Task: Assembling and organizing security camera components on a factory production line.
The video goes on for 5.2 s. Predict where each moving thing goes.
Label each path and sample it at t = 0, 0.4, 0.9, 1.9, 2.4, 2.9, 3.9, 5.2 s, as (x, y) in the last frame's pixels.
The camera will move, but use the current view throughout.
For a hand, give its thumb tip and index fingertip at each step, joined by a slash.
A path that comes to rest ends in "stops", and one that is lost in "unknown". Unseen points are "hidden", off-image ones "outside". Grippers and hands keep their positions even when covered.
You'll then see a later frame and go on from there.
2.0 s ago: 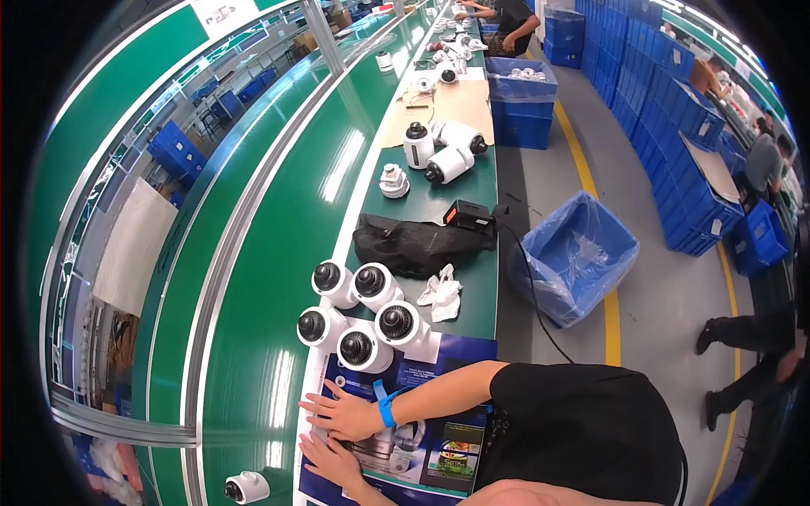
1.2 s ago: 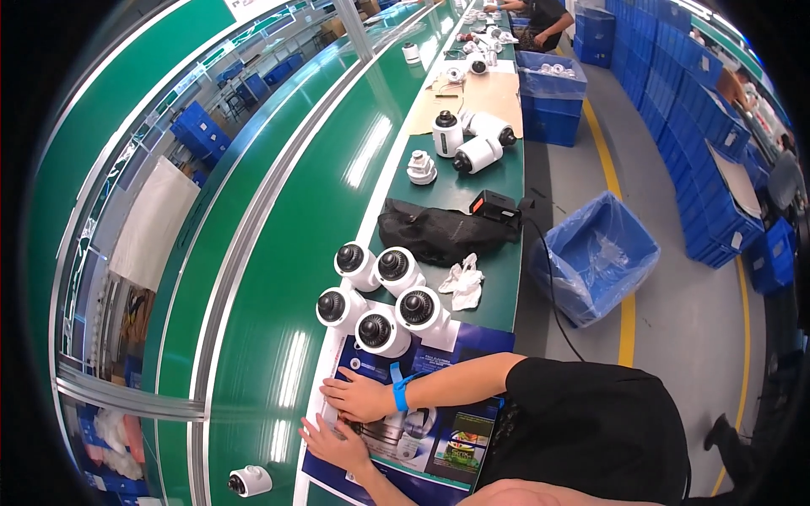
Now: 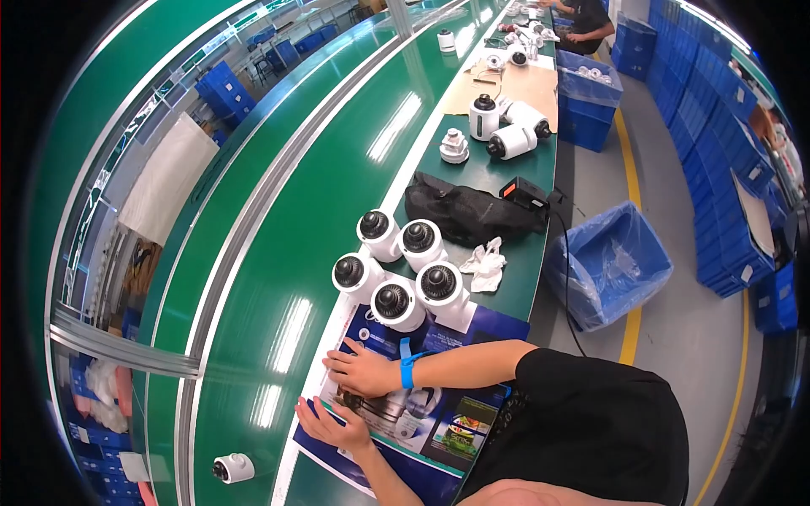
left hand: (336, 404)/(313, 395) (326, 408)/(301, 403) (332, 401)/(307, 394) (335, 400)/(302, 396) (340, 399)/(315, 397) (340, 391)/(308, 393) (358, 391)/(326, 386) (372, 397)/(333, 384)
right hand: (344, 389)/(331, 374) (350, 388)/(329, 375) (345, 393)/(328, 373) (344, 390)/(328, 367) (342, 392)/(319, 364) (346, 388)/(324, 358) (352, 382)/(334, 358) (356, 389)/(338, 355)

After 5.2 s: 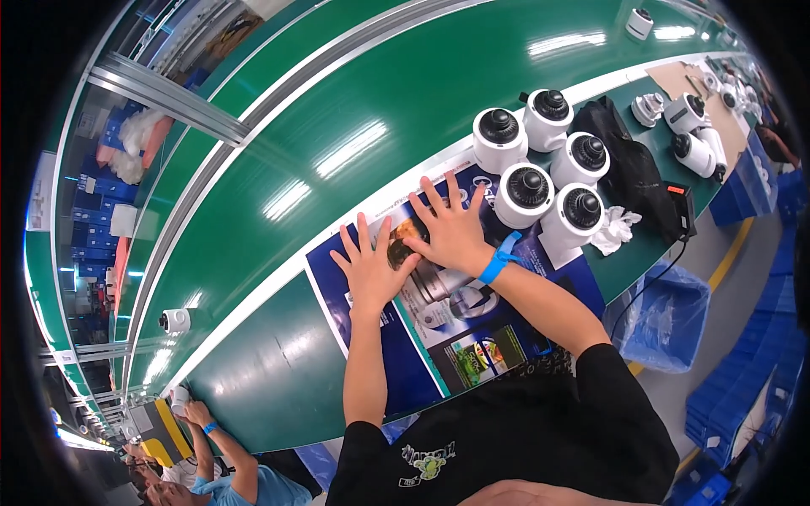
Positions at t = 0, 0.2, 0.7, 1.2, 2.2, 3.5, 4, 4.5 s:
right hand: (408, 241)/(414, 196) (408, 241)/(414, 196) (409, 243)/(407, 204) (411, 246)/(407, 211) unknown

